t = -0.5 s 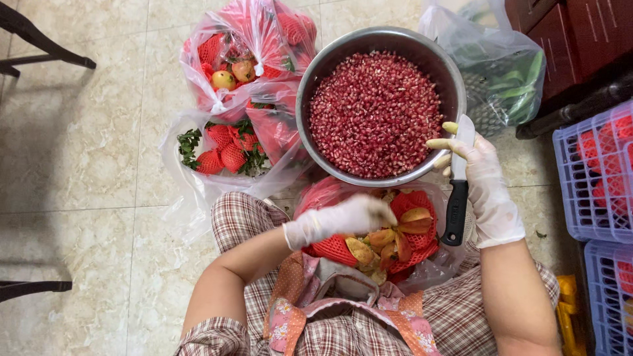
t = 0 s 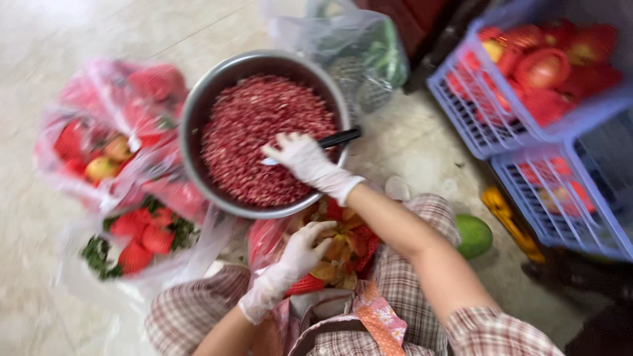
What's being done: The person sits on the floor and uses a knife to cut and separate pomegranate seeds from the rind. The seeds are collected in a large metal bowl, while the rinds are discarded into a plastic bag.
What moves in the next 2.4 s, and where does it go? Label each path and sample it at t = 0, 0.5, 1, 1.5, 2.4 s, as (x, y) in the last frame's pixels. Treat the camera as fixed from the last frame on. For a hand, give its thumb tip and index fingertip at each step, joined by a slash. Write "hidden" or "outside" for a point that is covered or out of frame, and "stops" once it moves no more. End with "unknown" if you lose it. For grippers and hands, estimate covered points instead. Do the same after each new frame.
black-handled knife: (312, 147) (295, 141) (292, 134) stops
yellowish pomegranate in red foam net: (489, 52) (489, 52) (489, 52) (483, 40) (611, 133)
left hand: (331, 241)/(334, 223) (337, 224)/(341, 207) (372, 183)/(373, 169) (376, 177)/(377, 169) (370, 177)/(371, 169)
right hand: (275, 155)/(265, 145) (313, 140)/(308, 110) (515, 88)/(524, 78) (457, 64)/(464, 51) (592, 136)/(607, 143)

